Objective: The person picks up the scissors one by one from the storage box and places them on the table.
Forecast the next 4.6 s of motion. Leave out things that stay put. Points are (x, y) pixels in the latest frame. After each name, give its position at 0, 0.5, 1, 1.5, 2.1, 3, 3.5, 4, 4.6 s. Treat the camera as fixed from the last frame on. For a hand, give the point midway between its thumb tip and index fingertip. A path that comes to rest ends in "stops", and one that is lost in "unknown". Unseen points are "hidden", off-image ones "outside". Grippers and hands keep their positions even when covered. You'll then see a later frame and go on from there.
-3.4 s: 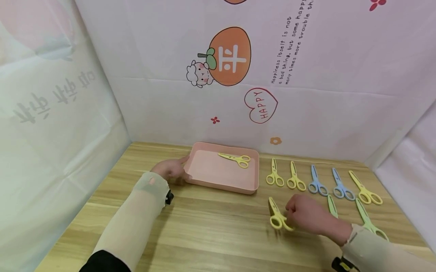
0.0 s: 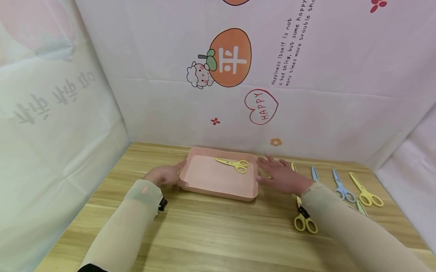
yellow scissors: (234, 164) (232, 166) (229, 171) (231, 173) (232, 177) (279, 184) (277, 211) stops
right hand: (262, 168) (239, 180) (238, 178) (248, 175) (249, 179) (299, 189) (294, 215) (294, 213) (297, 212)

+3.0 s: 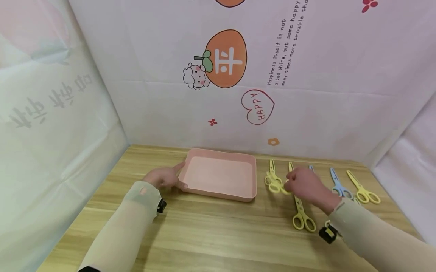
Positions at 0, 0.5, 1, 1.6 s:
yellow scissors: (275, 183) (274, 209) stops
right hand: (296, 188) (292, 214) (292, 212) (295, 211)

